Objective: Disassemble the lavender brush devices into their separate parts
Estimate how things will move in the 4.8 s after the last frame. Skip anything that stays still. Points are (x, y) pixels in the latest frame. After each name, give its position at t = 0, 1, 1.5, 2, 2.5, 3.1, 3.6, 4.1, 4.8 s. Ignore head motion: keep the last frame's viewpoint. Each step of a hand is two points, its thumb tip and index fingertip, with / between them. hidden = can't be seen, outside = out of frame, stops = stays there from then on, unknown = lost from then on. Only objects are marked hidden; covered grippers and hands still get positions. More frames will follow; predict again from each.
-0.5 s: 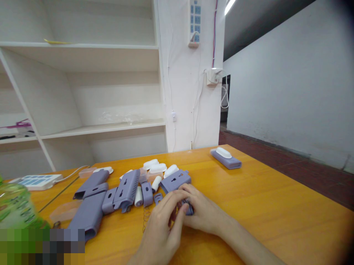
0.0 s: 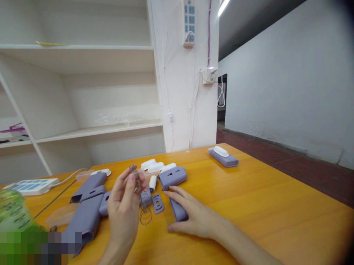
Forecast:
lavender brush body with white bristle pad: (223, 156) (223, 156) (223, 156) (223, 156) (223, 156) (223, 156) (223, 156) (223, 156) (215, 158)
lavender slotted end cap: (178, 208) (176, 199) (175, 198) (178, 194) (179, 192) (174, 196) (178, 189) (172, 185) (172, 185)
metal coil spring: (136, 180) (141, 200) (131, 203) (129, 201) (127, 195) (114, 217) stops
metal coil spring: (145, 213) (154, 221) (152, 218) (153, 213) (151, 213) (131, 215) (131, 215) (131, 215) hidden
left hand: (137, 177)/(135, 170) (140, 182)/(143, 183) (129, 186)/(130, 187) (128, 189)/(128, 187) (121, 174)/(134, 182) (171, 203)/(174, 197) (194, 229)/(195, 207) (165, 200)/(169, 200) unknown
right hand: (171, 237)/(167, 193) (161, 223)/(163, 230) (163, 221)/(166, 229) (168, 211)/(168, 222) (170, 207)/(165, 214) (179, 208)/(169, 210) (184, 185)/(182, 189) (214, 166)/(215, 162) (218, 164)/(224, 157)

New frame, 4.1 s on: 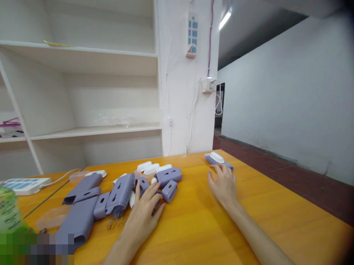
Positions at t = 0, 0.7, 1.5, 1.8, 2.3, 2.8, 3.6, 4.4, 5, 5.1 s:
lavender brush body with white bristle pad: (219, 162) (211, 164) (206, 199) (202, 201) (197, 208) (204, 194) (194, 210) (200, 213) (200, 210) (199, 209)
clear plastic cover: hidden hidden (191, 209) (189, 211) (184, 220) (174, 218) (148, 218) stops
white roller: hidden hidden (191, 206) (188, 209) (182, 218) (189, 198) (177, 223) (188, 227) (188, 230) (187, 229)
right hand: (211, 172)/(211, 168) (214, 170)/(220, 163) (221, 192)/(207, 180) (204, 179)/(203, 188) (199, 182)/(199, 193) (207, 174)/(207, 185) (198, 182)/(196, 193) (199, 205)/(192, 188) (204, 240)/(204, 202) (204, 241)/(203, 202)

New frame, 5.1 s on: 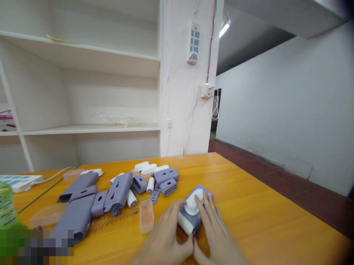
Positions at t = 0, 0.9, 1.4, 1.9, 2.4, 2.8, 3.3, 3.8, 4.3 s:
lavender brush body with white bristle pad: (196, 207) (194, 205) (194, 206) (194, 205) (193, 205) (193, 205) (187, 201) stops
clear plastic cover: (146, 216) (146, 216) (146, 216) (142, 219) (125, 222) stops
white roller: (185, 224) (186, 227) (181, 230) (169, 222) (158, 215) (150, 210) stops
left hand: (187, 239)/(189, 206) (189, 238)/(187, 204) (184, 236)/(186, 201) (174, 224)/(182, 205) (150, 205)/(162, 195) (190, 229)/(181, 197) (171, 220)/(175, 192) stops
right hand: (199, 237)/(199, 200) (200, 243)/(195, 200) (201, 229)/(198, 199) (204, 230)/(198, 199) (209, 212)/(208, 195) (205, 188)/(205, 196) (201, 191)/(199, 187) (202, 194)/(196, 187) (201, 196)/(195, 189)

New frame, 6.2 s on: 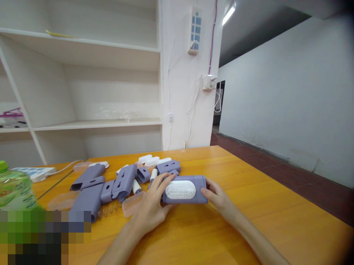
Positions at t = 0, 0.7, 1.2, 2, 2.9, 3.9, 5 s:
left hand: (171, 201)/(176, 176) (174, 205)/(178, 178) (157, 195)/(175, 177) (157, 197)/(175, 177) (160, 198)/(175, 179) (160, 199)/(176, 179) (170, 204)/(176, 180)
right hand: (201, 188)/(193, 178) (201, 186)/(194, 180) (200, 194)/(199, 184) (200, 193)/(200, 185) (199, 199)/(199, 188) (202, 202)/(201, 182) (205, 193)/(205, 194)

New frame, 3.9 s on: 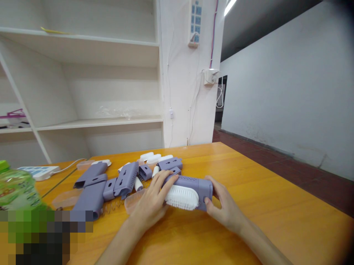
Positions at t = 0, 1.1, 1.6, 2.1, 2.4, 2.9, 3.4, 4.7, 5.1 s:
lavender brush body with white bristle pad: (185, 193) (184, 193) (181, 195) (176, 189) (188, 201) (179, 187) stops
lavender slotted end cap: hidden (209, 194) (215, 187) (225, 178) (237, 172) (224, 179) (220, 184) (220, 184) (216, 182)
metal coil spring: hidden hidden hidden (206, 180) (217, 165) (202, 180) (202, 198) (199, 184) (199, 185)
small lavender slotted plate: hidden hidden hidden (193, 181) (202, 162) (188, 179) (191, 212) (177, 206) (152, 178)
left hand: (162, 196)/(178, 176) (172, 202)/(178, 177) (171, 210)/(177, 180) (169, 206)/(170, 177) (180, 222)/(181, 187) (174, 202)/(174, 173) (199, 221)/(194, 190) (177, 183)/(191, 203) (160, 178)/(156, 171)
right hand: (205, 199)/(204, 179) (207, 190)/(208, 192) (213, 180)/(212, 190) (225, 170)/(225, 180) (239, 165)/(236, 173) (224, 170)/(223, 182) (219, 174)/(219, 188) (222, 177)/(215, 182) (217, 175)/(215, 183)

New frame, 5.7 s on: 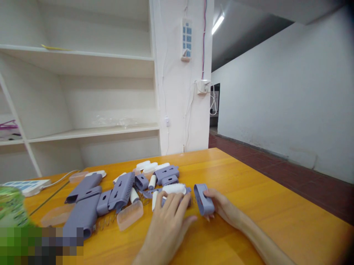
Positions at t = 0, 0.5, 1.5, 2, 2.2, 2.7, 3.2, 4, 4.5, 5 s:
lavender brush body with white bristle pad: (175, 195) (175, 195) (175, 195) (175, 195) (175, 195) (175, 195) (175, 195) (174, 195) (181, 195) (185, 198)
lavender slotted end cap: (204, 199) (200, 214) (193, 216) (192, 224) (194, 223) (185, 227) (165, 221) (141, 209) stops
metal coil spring: (190, 207) (186, 219) (183, 219) (159, 228) (149, 232) (124, 242) (117, 240) stops
left hand: (190, 215)/(191, 197) (186, 213)/(188, 219) (183, 223)/(188, 221) (187, 224)/(190, 239) (189, 226)/(190, 241) (159, 213)/(161, 216) (197, 232)/(196, 228) (187, 228)/(186, 238) (179, 206)/(169, 227) (183, 208)/(178, 196)
right hand: (204, 190)/(201, 203) (203, 213)/(194, 207) (193, 207)/(189, 216) (191, 218)/(189, 222) (192, 215)/(192, 224) (183, 218)/(191, 226) (191, 194)/(189, 193) (186, 210)/(185, 183) (191, 206)/(187, 187) (189, 214)/(189, 186)

